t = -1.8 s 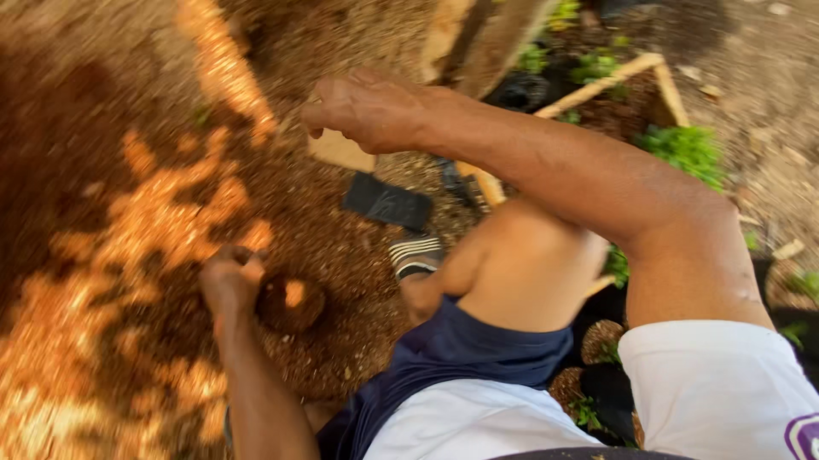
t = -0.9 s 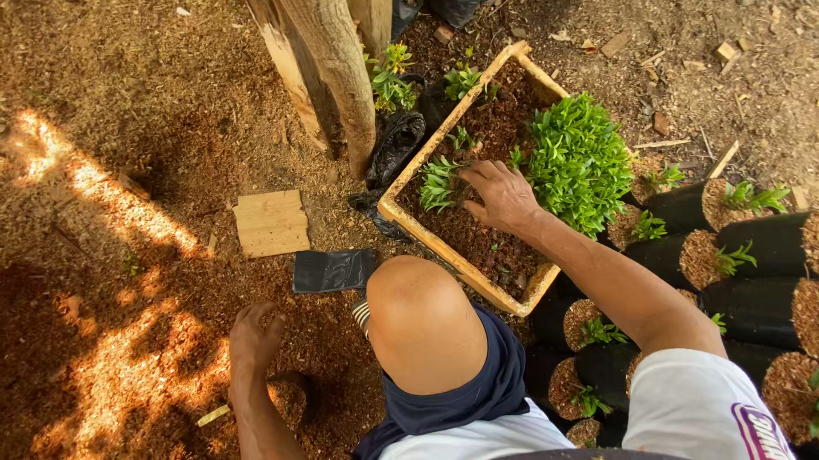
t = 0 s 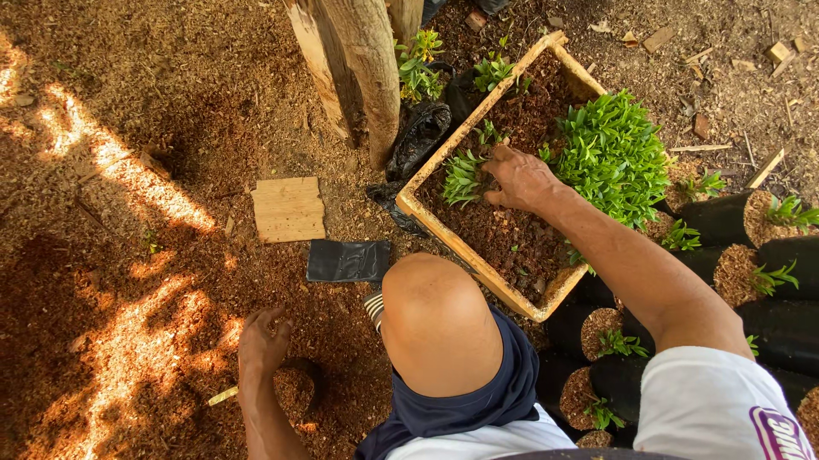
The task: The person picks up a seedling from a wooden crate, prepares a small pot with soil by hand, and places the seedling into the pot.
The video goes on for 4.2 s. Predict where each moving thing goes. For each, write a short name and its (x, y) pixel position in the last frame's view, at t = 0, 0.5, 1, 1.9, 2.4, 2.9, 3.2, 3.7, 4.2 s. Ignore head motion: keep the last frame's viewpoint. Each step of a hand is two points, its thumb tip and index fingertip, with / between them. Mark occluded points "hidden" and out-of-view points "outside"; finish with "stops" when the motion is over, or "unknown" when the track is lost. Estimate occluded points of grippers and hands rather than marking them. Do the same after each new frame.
small green seedling: (466, 178) (466, 178) (466, 178) (464, 180) (464, 178) (465, 177) (467, 172) (470, 171) (356, 168)
left hand: (289, 323)/(281, 310) (292, 327)/(284, 317) (293, 327)/(285, 314) (294, 329)/(284, 315) (297, 328)/(289, 316) (297, 328)/(290, 316) (296, 328)/(289, 316) (296, 324)/(289, 312) (315, 259)/(315, 246)
right hand: (490, 197)/(487, 166) (486, 203)/(486, 172) (494, 200)/(492, 172) (486, 200)/(496, 178) (488, 194)/(497, 182) (490, 187)/(488, 166) (496, 182)/(493, 164) (503, 181)/(503, 165) (399, 188)/(399, 171)

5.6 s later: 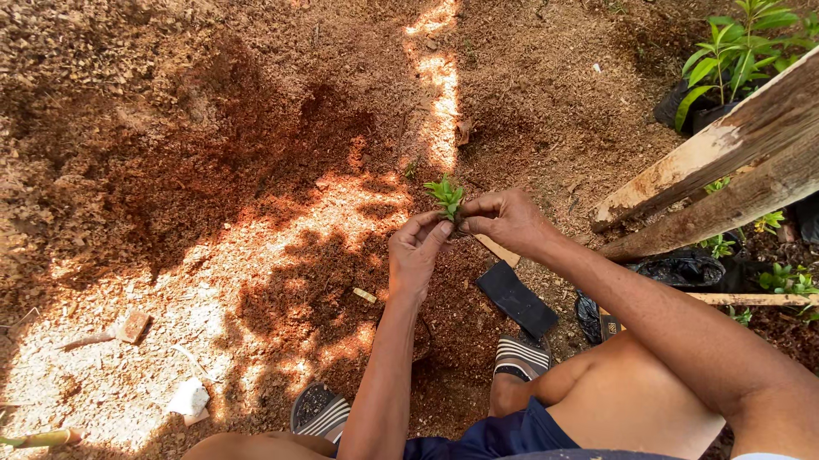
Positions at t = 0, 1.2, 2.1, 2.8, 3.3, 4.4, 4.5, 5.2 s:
left hand: (447, 224)/(445, 212) (444, 227)/(443, 216) (448, 229)/(448, 220) (447, 228)/(448, 221) (449, 231)/(449, 224) (455, 239)/(452, 224) (455, 239)/(449, 222) (445, 236)/(448, 219)
right hand: (467, 226)/(458, 215) (467, 232)/(458, 211) (468, 230)/(461, 215) (465, 243)/(463, 219) (465, 245)/(460, 227) (469, 233)/(463, 220) stops

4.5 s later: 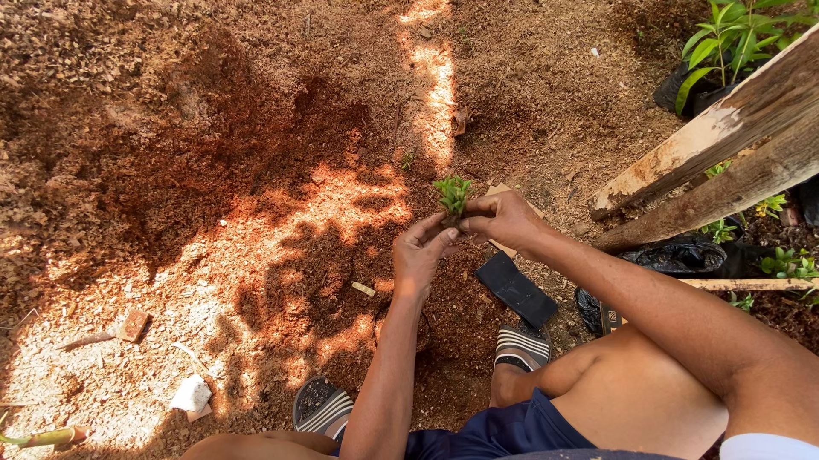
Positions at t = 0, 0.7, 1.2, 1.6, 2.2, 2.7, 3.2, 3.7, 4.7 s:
small green seedling: (453, 201) (440, 202) (440, 203) (436, 202) (435, 206) (435, 203) (430, 204) (430, 209) (434, 214)
right hand: (467, 225)/(457, 212) (461, 224)/(452, 204) (459, 224)/(459, 211) (456, 225)/(452, 209) (457, 224)/(455, 215) (458, 230)/(453, 223) (462, 231)/(450, 214) (453, 231)/(450, 216) (454, 236)/(446, 222)

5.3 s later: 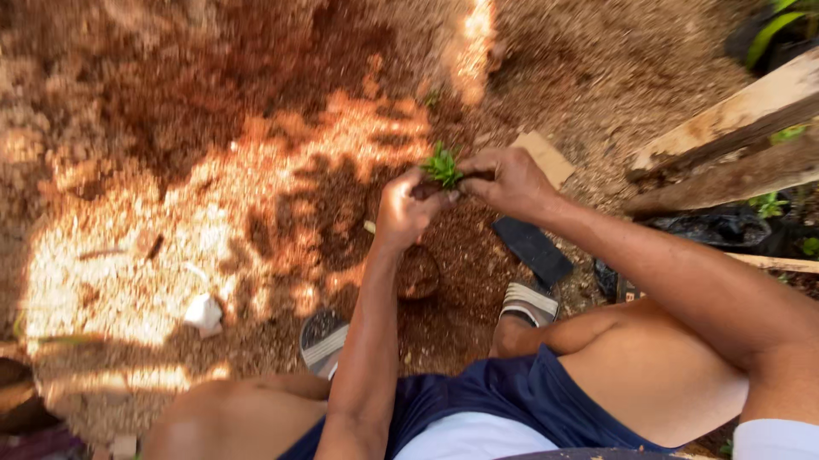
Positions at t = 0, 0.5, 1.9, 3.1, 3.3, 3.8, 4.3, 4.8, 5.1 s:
small green seedling: (443, 170) (350, 218) (379, 242) (382, 279) (381, 275) (394, 276) stops
left hand: (450, 196)/(447, 175) (374, 242)/(368, 233) (402, 286)/(391, 262) (396, 296)/(387, 269) (385, 294)/(380, 266) (380, 281)/(371, 271) (385, 278)/(385, 280) (396, 276)/(389, 264) (399, 270)/(401, 264)
right hand: (466, 186)/(458, 177) (420, 285)/(398, 281) (381, 213)/(345, 190) (412, 262)/(388, 232) (415, 260)/(395, 239) (429, 268)/(414, 253) (403, 250)/(384, 245) (393, 231)/(369, 220) (419, 256)/(404, 243)

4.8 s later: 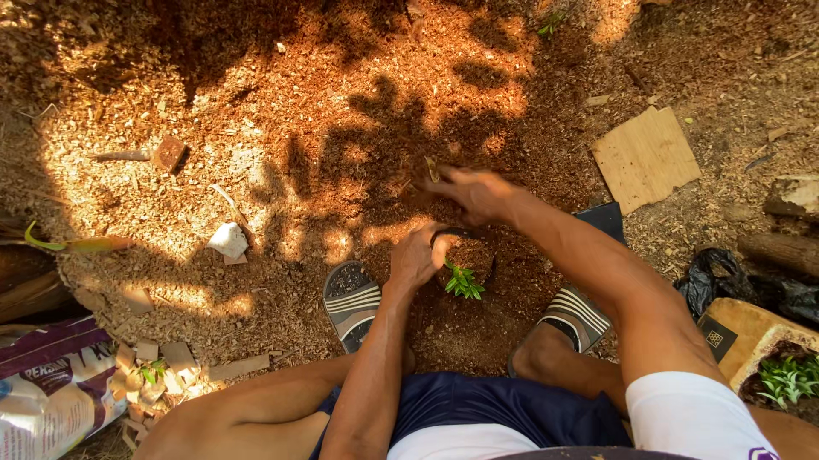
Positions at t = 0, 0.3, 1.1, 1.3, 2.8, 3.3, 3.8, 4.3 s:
left hand: (450, 244)/(444, 226) (456, 242)/(460, 232) (449, 246)/(447, 234) (449, 240)/(452, 233) (448, 243)/(454, 231) (445, 257)/(454, 229) (463, 274)/(462, 246) (467, 270)/(461, 238)
right hand: (458, 186)/(432, 166) (483, 229)/(469, 207) (516, 254)/(498, 228) (486, 244)/(464, 242) (515, 252)/(488, 236) (490, 189)/(450, 193) (463, 205)/(444, 195) (487, 236)/(488, 192)

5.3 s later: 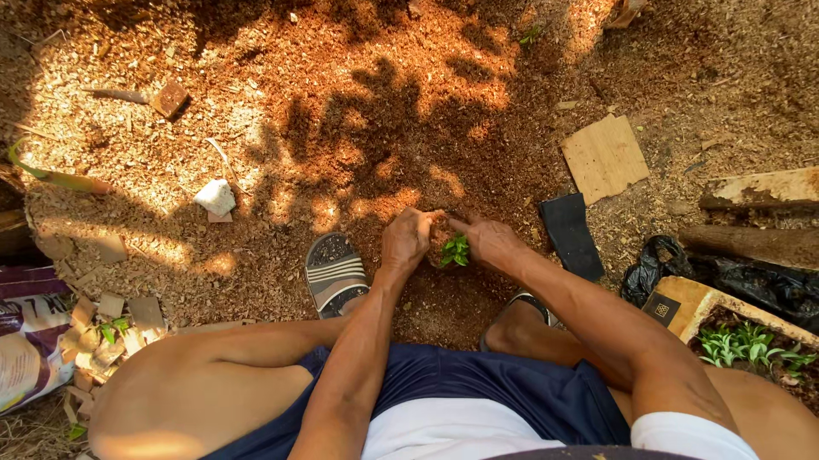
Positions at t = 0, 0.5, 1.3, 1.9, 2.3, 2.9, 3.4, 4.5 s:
small green seedling: (454, 250) (457, 253) (456, 249) (452, 246) (460, 245) (480, 244) (480, 244) (451, 229)
small black polybag pot: (448, 243) (448, 248) (447, 249) (445, 249) (454, 249) (475, 247) (475, 247) (446, 234)
left hand: (426, 224)/(428, 227) (419, 235)/(422, 227) (426, 229)/(418, 220) (425, 228)/(425, 218) (438, 219)/(441, 218) (431, 221)/(445, 190) (604, 329)/(645, 273) (442, 215)/(432, 196)
right hand: (487, 239)/(452, 221) (479, 237)/(449, 221) (478, 246)/(439, 218) (470, 242)/(446, 221) (426, 216)/(416, 188) (415, 186)/(416, 136) (484, 187)/(495, 155) (471, 244)/(469, 220)

